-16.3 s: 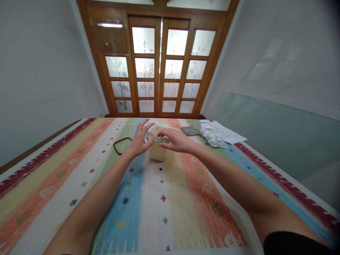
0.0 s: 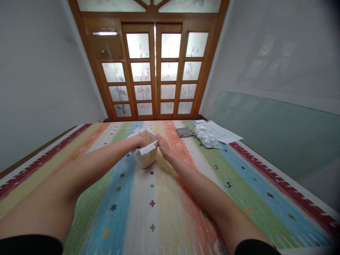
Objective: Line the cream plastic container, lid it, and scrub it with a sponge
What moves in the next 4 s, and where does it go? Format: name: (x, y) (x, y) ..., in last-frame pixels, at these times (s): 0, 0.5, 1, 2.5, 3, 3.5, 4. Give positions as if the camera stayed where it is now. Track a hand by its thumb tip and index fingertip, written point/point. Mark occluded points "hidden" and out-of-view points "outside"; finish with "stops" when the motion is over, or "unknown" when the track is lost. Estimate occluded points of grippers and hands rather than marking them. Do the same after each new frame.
right hand: (157, 134)/(151, 135) (156, 135)/(155, 142) (155, 136)/(154, 143) (152, 146)/(156, 132) (164, 138)/(163, 127) (144, 144)/(148, 122) (148, 145)/(152, 122)

